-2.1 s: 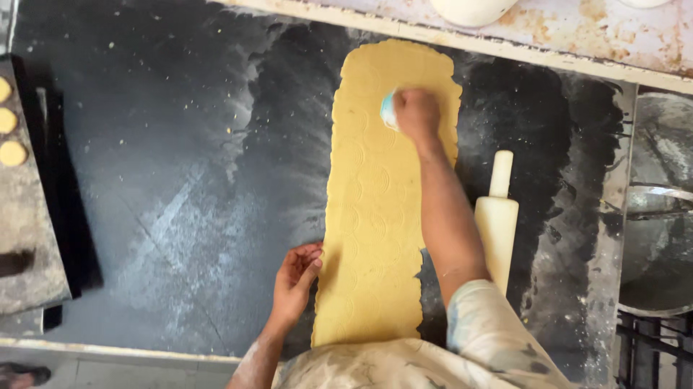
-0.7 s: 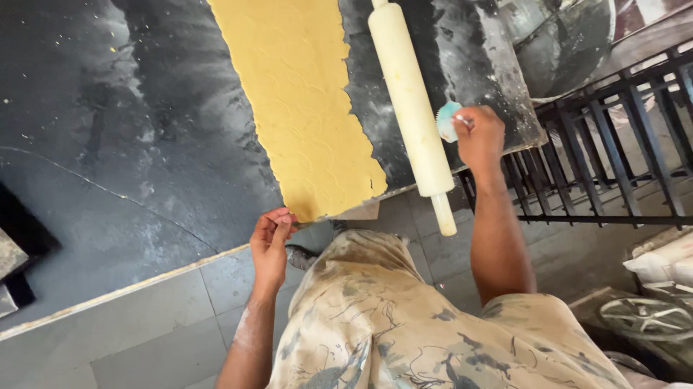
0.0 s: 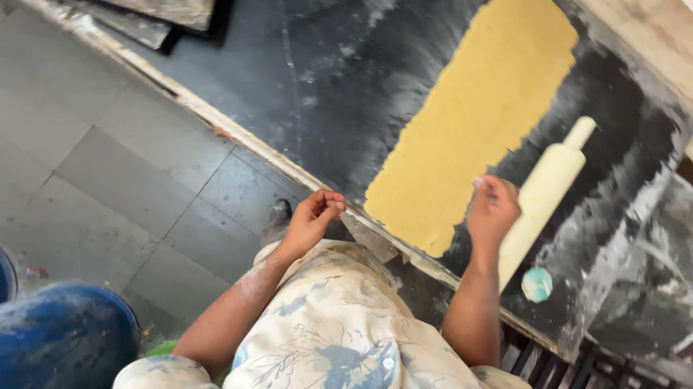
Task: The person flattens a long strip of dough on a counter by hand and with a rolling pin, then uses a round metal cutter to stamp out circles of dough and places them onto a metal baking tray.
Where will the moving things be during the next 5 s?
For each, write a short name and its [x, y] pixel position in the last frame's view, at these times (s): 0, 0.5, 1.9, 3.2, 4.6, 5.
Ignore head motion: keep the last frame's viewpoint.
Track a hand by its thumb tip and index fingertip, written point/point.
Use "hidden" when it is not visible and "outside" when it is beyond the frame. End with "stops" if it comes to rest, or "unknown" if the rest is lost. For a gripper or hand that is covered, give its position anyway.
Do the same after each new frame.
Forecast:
worn square baking tray with black rim: [173, 11] [173, 11] [229, 25] [301, 37] [296, 42] [306, 63]
dark flat metal baking sheet: [135, 27] [135, 27] [182, 16] [271, 53] [271, 51] [290, 73]
left hand: [336, 204]/[341, 198] [96, 75]/[105, 73] [45, 75]/[63, 96] [126, 58]/[150, 76] [111, 49]/[151, 78] [135, 65]/[170, 94]
right hand: [480, 183]/[482, 179] [221, 125]/[219, 116] [264, 99]/[294, 113] [294, 190]/[290, 187] [319, 179]/[299, 176] [330, 190]/[314, 188]

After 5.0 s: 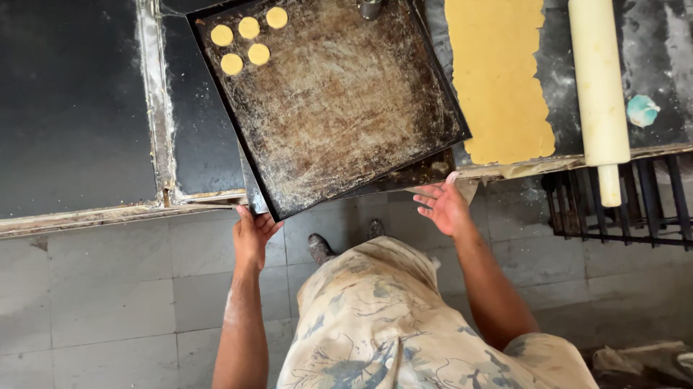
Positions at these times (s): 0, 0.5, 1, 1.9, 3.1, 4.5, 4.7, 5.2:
worn square baking tray with black rim: [330, 95] [352, 103] [352, 103] [383, 139] [487, 152] stops
dark flat metal baking sheet: [338, 113] [361, 123] [361, 123] hidden hidden hidden hidden hidden
round metal cutter: [370, 6] [370, 6] [432, 11] [571, 165] [569, 164] [557, 173] [551, 161] [525, 154]
left hand: [237, 207]/[267, 206] [301, 243]/[315, 244] [441, 198]/[427, 191] [450, 224]/[455, 214] [493, 193]/[484, 184] [491, 212]/[489, 184] [496, 212]/[489, 192] [500, 211]/[496, 193]
right hand: [448, 179]/[431, 187] [462, 92]/[462, 81] [430, 32]/[428, 27] [559, 177]/[549, 178] [548, 183]/[547, 179] [534, 190]/[534, 187] [531, 176]/[533, 173] [509, 159]/[507, 162]

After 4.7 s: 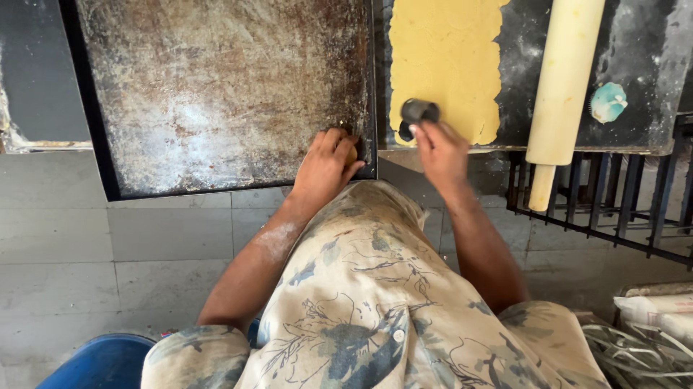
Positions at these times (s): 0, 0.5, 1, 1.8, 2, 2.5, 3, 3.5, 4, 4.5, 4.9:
round metal cutter: [419, 112] [409, 98] [353, 137] [417, 80] [357, 121] [403, 78] [387, 83] [399, 62] [385, 43] [402, 37] [399, 34]
yellow dough circle: [351, 155] [353, 154] [290, 180] stops
yellow dough circle: hidden hidden [333, 127] [282, 147] stops
yellow dough circle: hidden hidden hidden hidden hidden [321, 117] [288, 114] stops
yellow dough circle: hidden hidden hidden hidden hidden hidden hidden [305, 81] [276, 79] stops
left hand: [360, 164]/[355, 138] [358, 163]/[356, 141] [338, 145]/[333, 98] [330, 130]/[321, 104] [325, 136]/[310, 85] [345, 137]/[340, 96] [322, 116]/[308, 67] [333, 112]/[331, 75] [306, 96]/[296, 59] [330, 91]/[319, 44] [330, 90]/[326, 53]
right hand: [414, 128]/[420, 125] [407, 102]/[407, 106] [360, 150]/[368, 142] [420, 84]/[413, 80] [366, 135]/[372, 125] [398, 92]/[402, 92] [386, 99]/[385, 95] [394, 77]/[401, 76] [387, 61]/[385, 55] [394, 56]/[399, 51] [395, 42]/[397, 43]

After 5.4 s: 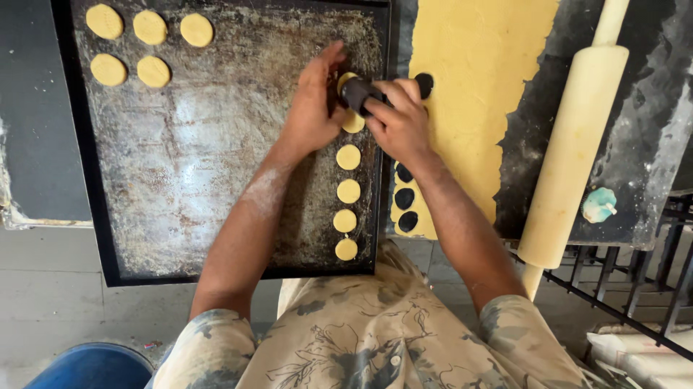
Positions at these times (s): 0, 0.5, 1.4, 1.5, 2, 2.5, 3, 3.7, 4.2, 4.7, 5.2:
round metal cutter: [360, 94] [428, 72] [385, 60] [424, 57] [430, 37] [424, 20] [432, 22] [398, 9] [413, 9] [406, 8] [399, 7]
yellow dough circle: [346, 83] [353, 91] [349, 101] stops
yellow dough circle: hidden hidden [351, 58] [353, 58] [343, 54] [350, 73] stops
yellow dough circle: hidden hidden hidden hidden hidden hidden hidden hidden [279, 59] [280, 60] [283, 86]
left hand: [338, 104]/[337, 45] [356, 102]/[363, 67] [345, 76]/[350, 26] [353, 73]/[354, 30] [348, 67]/[351, 37] [306, 76]/[309, 36] [324, 75]/[319, 43] [280, 69]/[279, 28] [293, 69]/[285, 31] [292, 69]/[288, 42] [232, 57]/[234, 22]
right hand: [372, 108]/[378, 97] [424, 85]/[430, 83] [383, 81]/[389, 70] [412, 75]/[417, 65] [423, 53]/[428, 55] [425, 35]/[422, 30] [416, 41]/[424, 44] [400, 25]/[398, 22] [405, 30]/[410, 19] [440, 3]/[442, 2] [400, 29]/[401, 27]

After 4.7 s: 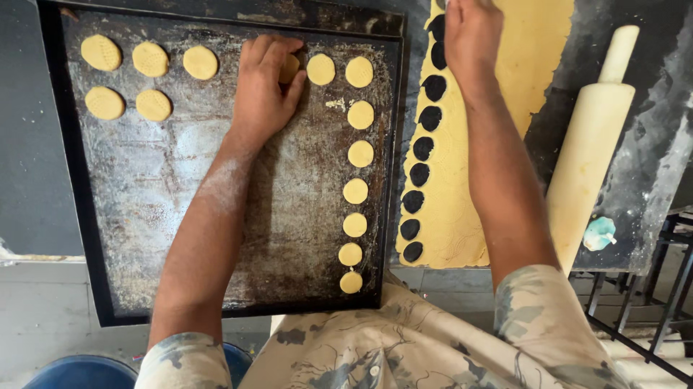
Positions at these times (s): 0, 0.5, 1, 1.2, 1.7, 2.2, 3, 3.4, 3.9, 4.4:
round metal cutter: [423, 10] [415, 8] [393, 111] [428, 189] [448, 249] [440, 260] [380, 278] [447, 263] [442, 236] [443, 221]
yellow dough circle: [288, 68] [294, 98] [294, 98] [294, 98] [294, 98] hidden hidden hidden hidden hidden
yellow dough circle: hidden hidden [252, 91] [257, 103] [238, 123] hidden hidden hidden hidden hidden
left hand: [300, 75]/[296, 47] [237, 66]/[239, 29] [274, 97]/[265, 49] [275, 108]/[266, 64] [300, 256]/[297, 231] [344, 297]/[346, 280] [325, 296]/[330, 279] [335, 289]/[336, 271] [332, 285]/[334, 269] [330, 273]/[326, 258]
right hand: outside [415, 32]/[417, 29] [381, 134]/[389, 120] [421, 204]/[430, 194] [441, 259]/[444, 256] [433, 269]/[437, 266] [385, 296]/[388, 287] [437, 274]/[442, 268] [433, 244]/[437, 241] [452, 231]/[446, 227]

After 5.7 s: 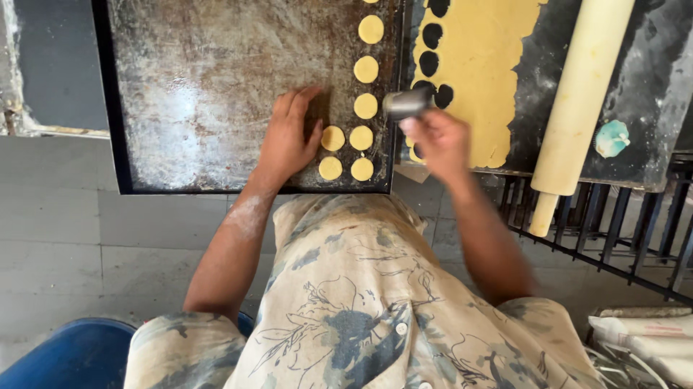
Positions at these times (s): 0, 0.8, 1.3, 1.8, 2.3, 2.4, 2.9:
round metal cutter: [408, 104] [437, 66] [344, 103] [441, 56] [404, 79] [357, 95] [451, 49]
yellow dough circle: hidden hidden hidden hidden [384, 82] [372, 84] [316, 92]
left hand: [320, 126]/[317, 87] [328, 124]/[329, 103] [322, 111]/[323, 76] [323, 110]/[331, 91] [320, 101]/[326, 65] [316, 104]/[326, 57] [326, 100]/[334, 82]
right hand: [408, 123]/[406, 112] [432, 73]/[433, 78] [354, 124]/[359, 113] [434, 64]/[435, 71] [402, 97]/[402, 90] [363, 110]/[369, 102] [440, 64]/[444, 67]

